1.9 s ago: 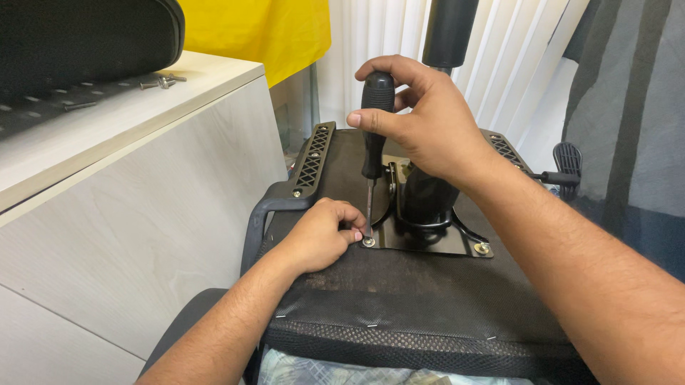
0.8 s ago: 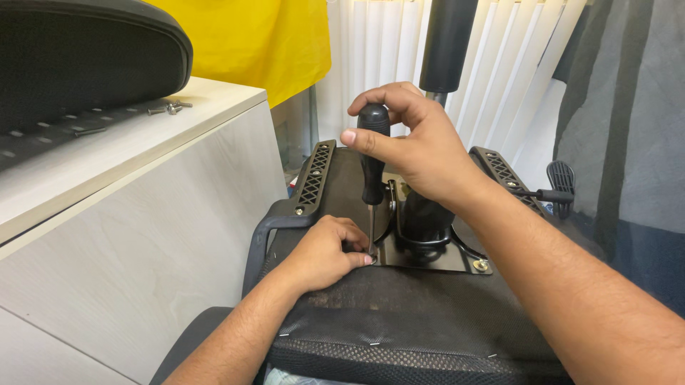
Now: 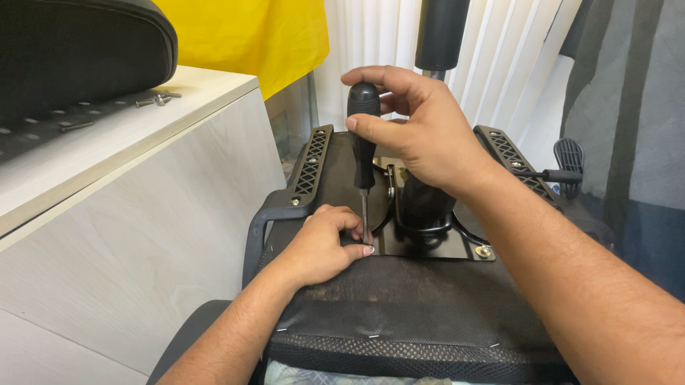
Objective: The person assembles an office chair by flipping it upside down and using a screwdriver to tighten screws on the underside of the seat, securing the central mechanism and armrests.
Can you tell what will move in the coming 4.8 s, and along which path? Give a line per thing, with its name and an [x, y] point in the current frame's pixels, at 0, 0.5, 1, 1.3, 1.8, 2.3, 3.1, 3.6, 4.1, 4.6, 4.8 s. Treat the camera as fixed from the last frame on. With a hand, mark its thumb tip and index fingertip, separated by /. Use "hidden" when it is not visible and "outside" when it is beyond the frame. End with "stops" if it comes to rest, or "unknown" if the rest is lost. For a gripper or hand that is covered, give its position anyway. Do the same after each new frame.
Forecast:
right hand: [353, 126]/[347, 90] [344, 127]/[344, 89] [332, 131]/[335, 96] [364, 117]/[339, 94] [358, 116]/[346, 84] [365, 120]/[345, 87] [338, 124]/[336, 98] [347, 114]/[338, 92] [357, 113]/[344, 87] [374, 112]/[347, 89] [342, 121]/[340, 92]

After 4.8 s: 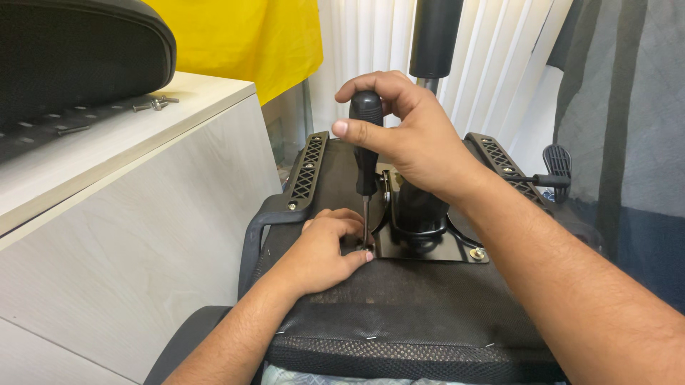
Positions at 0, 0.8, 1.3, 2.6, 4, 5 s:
left hand: [369, 257]/[364, 245] [368, 256]/[367, 251] [369, 260]/[367, 250] [362, 249]/[361, 248] [359, 247]/[358, 244] [367, 254]/[364, 245]
right hand: [340, 128]/[337, 100] [353, 132]/[346, 101] [347, 128]/[347, 101] [350, 137]/[360, 76] [361, 124]/[362, 77] [346, 129]/[345, 95]

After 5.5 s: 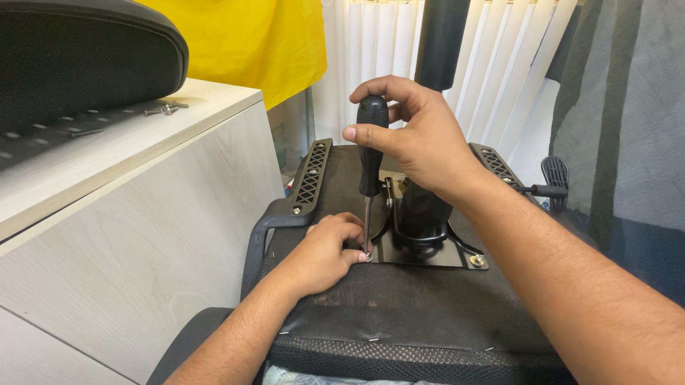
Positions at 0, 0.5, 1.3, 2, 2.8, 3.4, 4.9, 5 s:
left hand: [367, 258]/[363, 251] [375, 256]/[359, 251] [370, 239]/[365, 236] [367, 231]/[371, 227] [371, 232]/[370, 230] [366, 227]/[375, 228] [374, 241]/[368, 236] [372, 237]/[369, 232]
right hand: [350, 134]/[352, 105] [357, 130]/[355, 100] [354, 123]/[352, 97] [354, 129]/[354, 98] [355, 122]/[351, 92] [352, 126]/[352, 100] [351, 123]/[355, 100] [355, 121]/[355, 99]

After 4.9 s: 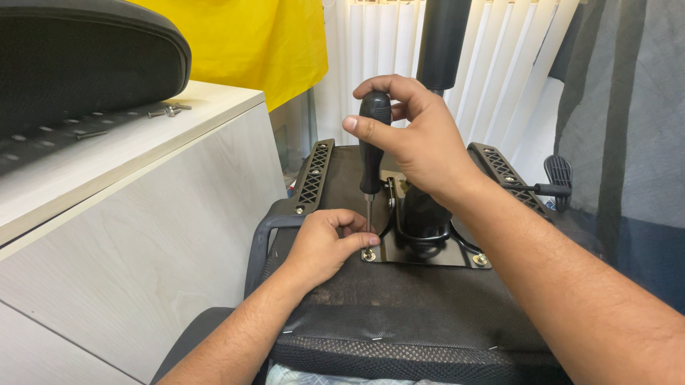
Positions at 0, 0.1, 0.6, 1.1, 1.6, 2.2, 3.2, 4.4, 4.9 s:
black-handled screwdriver: [371, 167] [371, 167] [375, 163] [406, 158] [413, 140] [391, 160] [377, 165] [369, 162] [371, 162]
left hand: [376, 241]/[370, 235] [374, 237]/[371, 232] [373, 238]/[379, 232] [370, 256]/[366, 248] [372, 254]/[364, 252] [364, 252]/[364, 247] [365, 253]/[364, 247] [373, 256]/[366, 251] [371, 256]/[368, 245]
right hand: [353, 124]/[357, 101] [357, 122]/[357, 100] [359, 134]/[359, 88] [401, 107]/[416, 80] [413, 97]/[428, 74] [383, 126]/[395, 86] [346, 136]/[379, 87] [355, 128]/[357, 89] [358, 126]/[352, 94]

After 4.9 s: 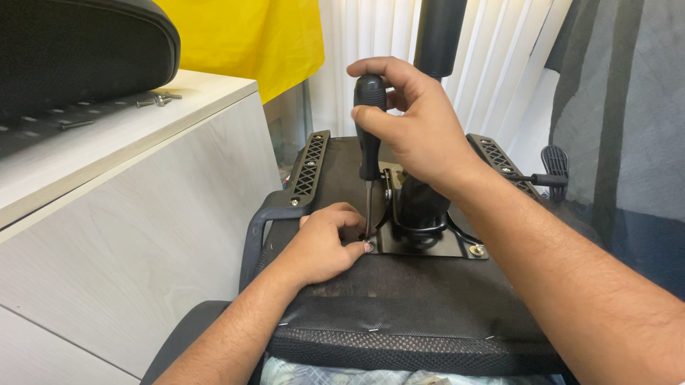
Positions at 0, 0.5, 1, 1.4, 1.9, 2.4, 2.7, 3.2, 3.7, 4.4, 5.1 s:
right hand: [356, 115]/[350, 82] [357, 113]/[353, 68] [349, 117]/[351, 79] [337, 121]/[339, 82] [345, 118]/[347, 84] [348, 119]/[355, 86] [368, 107]/[358, 66] [360, 107]/[345, 71] [360, 105]/[341, 74] [343, 125]/[347, 77] [362, 104]/[351, 68]

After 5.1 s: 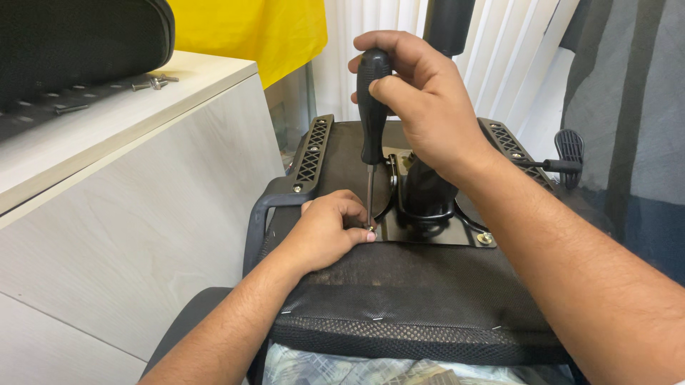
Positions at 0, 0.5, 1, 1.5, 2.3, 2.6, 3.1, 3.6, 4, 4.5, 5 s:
right hand: [369, 84]/[357, 46] [354, 89]/[348, 56] [352, 88]/[345, 52] [362, 80]/[351, 50] [366, 82]/[357, 40] [347, 94]/[353, 53] [354, 91]/[357, 56] [358, 85]/[366, 55] [347, 92]/[353, 54] [351, 91]/[359, 54] [353, 89]/[361, 56]

